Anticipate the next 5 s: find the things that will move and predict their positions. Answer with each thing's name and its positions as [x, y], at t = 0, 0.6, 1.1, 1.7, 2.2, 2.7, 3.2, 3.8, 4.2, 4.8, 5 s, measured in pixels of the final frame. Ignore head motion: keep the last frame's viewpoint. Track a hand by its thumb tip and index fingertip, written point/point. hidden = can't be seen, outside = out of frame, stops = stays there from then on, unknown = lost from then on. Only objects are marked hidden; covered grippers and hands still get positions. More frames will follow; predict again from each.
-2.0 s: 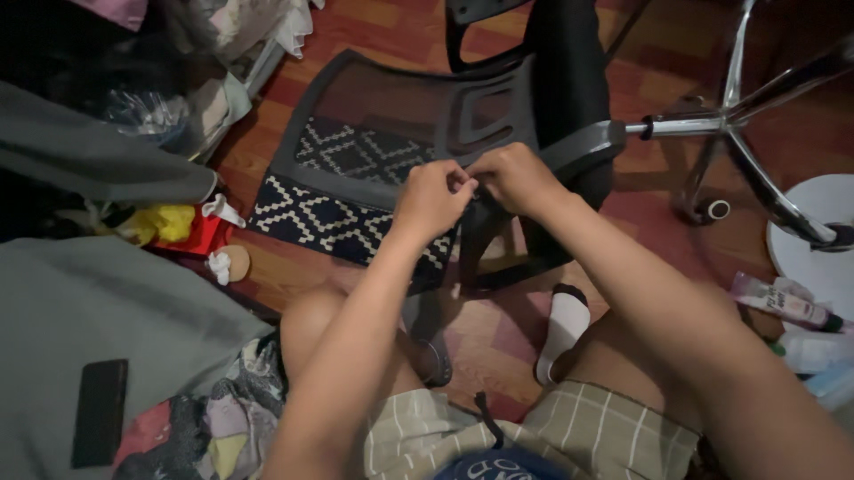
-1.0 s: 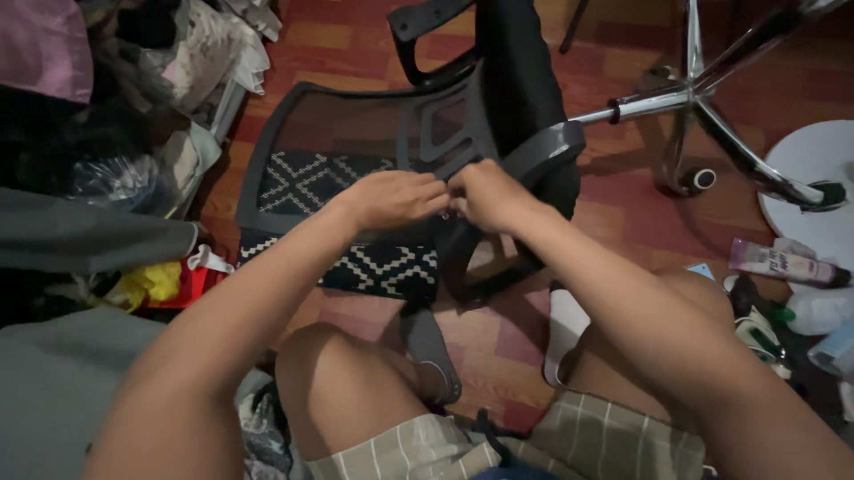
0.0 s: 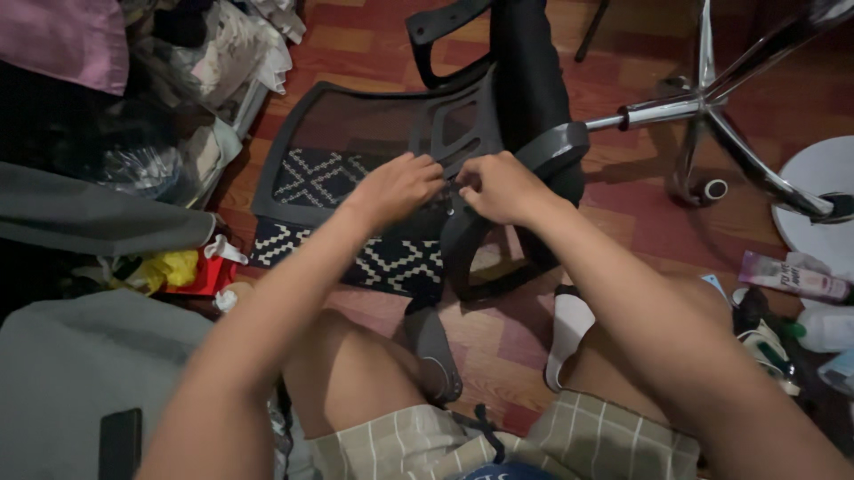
left hand: [432, 194]/[438, 185] [455, 192]/[437, 200] [441, 203]/[441, 185] [451, 207]/[450, 196] [448, 169]/[439, 175] [439, 188]/[434, 181] [459, 190]/[448, 201] [437, 222]/[429, 232] [431, 221]/[417, 220] [435, 226]/[403, 220] [436, 228]/[404, 220]
right hand: [463, 190]/[463, 181] [467, 194]/[460, 185] [458, 196]/[459, 190] [464, 195]/[463, 192] [451, 207]/[451, 194] [452, 209]/[456, 204] [465, 202]/[457, 198] [464, 197]/[456, 199] [462, 205]/[454, 196] [477, 188]/[464, 187] [464, 195]/[459, 189]

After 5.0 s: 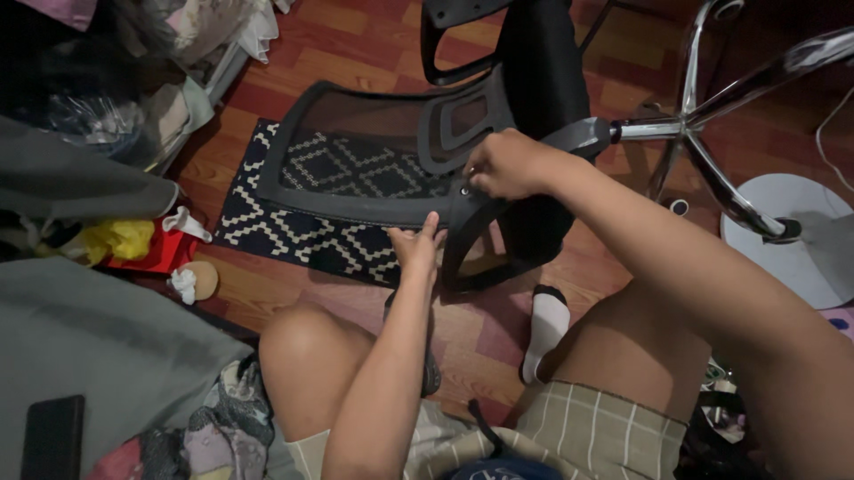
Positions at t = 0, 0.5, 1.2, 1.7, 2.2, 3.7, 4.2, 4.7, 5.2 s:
metal hex key: [470, 177] hidden hidden hidden hidden [468, 153] [478, 167] stops
left hand: [435, 218]/[402, 209] [438, 217]/[406, 205] [438, 213]/[411, 204] [438, 213]/[411, 203] [438, 213]/[413, 204] [442, 198]/[445, 234] [444, 196]/[427, 200] stops
right hand: [476, 182]/[470, 177] [472, 172]/[497, 165] [473, 174]/[471, 171] [489, 168]/[479, 171] [476, 165]/[474, 167] [483, 146]/[484, 141] [484, 159]/[484, 154] [485, 163]/[480, 164] [478, 175]/[478, 173]

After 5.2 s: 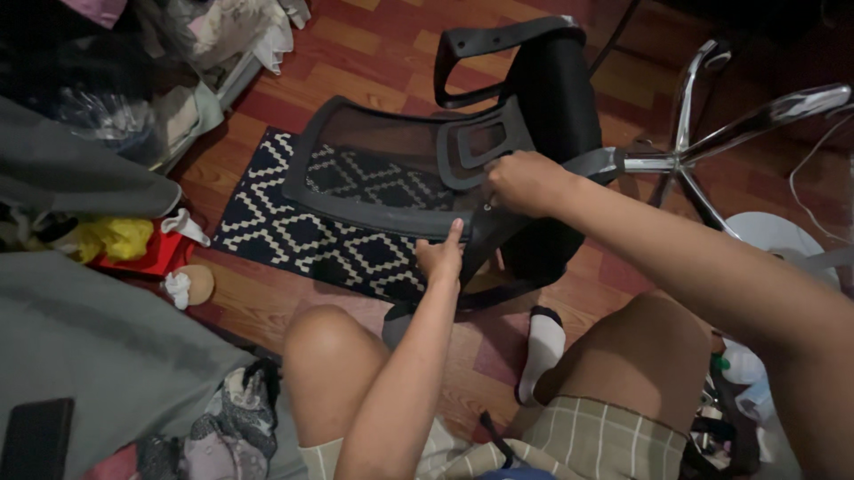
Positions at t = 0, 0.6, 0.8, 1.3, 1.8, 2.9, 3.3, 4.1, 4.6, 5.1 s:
metal hex key: [490, 197] [489, 195] [489, 195] [491, 197] [496, 199] [497, 199] [498, 193] [503, 191] [498, 198] [509, 190]
small metal screw: [487, 207] [489, 209] [489, 209] [492, 208] [492, 207] [502, 206] [500, 206] [508, 204] [486, 199] [486, 199]
right hand: [496, 205]/[495, 202] [496, 188]/[500, 174] [506, 192]/[504, 183] [497, 194]/[487, 190] [507, 198]/[498, 192] [513, 194]/[496, 199] [506, 192]/[496, 182] [505, 186]/[496, 172] [500, 181]/[498, 174] [515, 170]/[516, 164]

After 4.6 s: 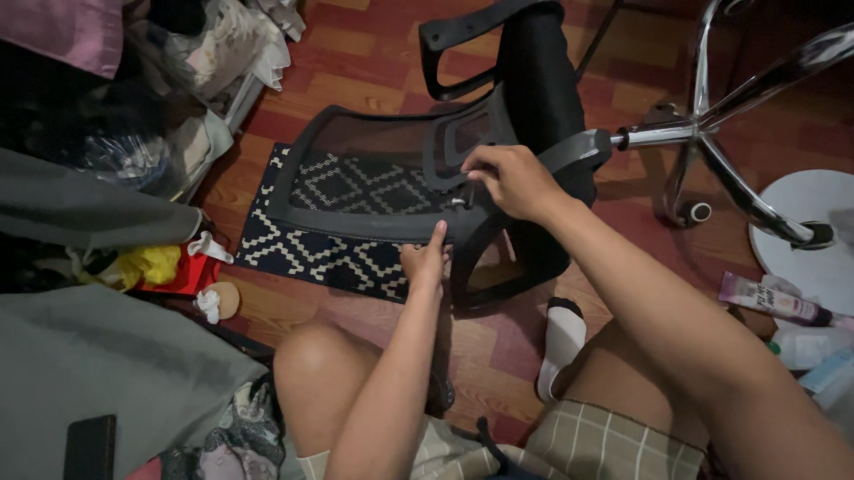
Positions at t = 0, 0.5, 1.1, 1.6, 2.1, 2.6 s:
metal hex key: [472, 191] [485, 180] [482, 179] [428, 197] [360, 263] [353, 264]
left hand: [442, 224]/[431, 231] [444, 225]/[438, 236] [446, 205]/[426, 200] [359, 246]/[358, 242] [338, 254]/[331, 254] [343, 256]/[339, 257]
right hand: [472, 174]/[470, 166] [489, 158]/[490, 152] [486, 154]/[486, 147] [425, 172]/[423, 167] [354, 246]/[352, 245] [359, 248]/[364, 246]

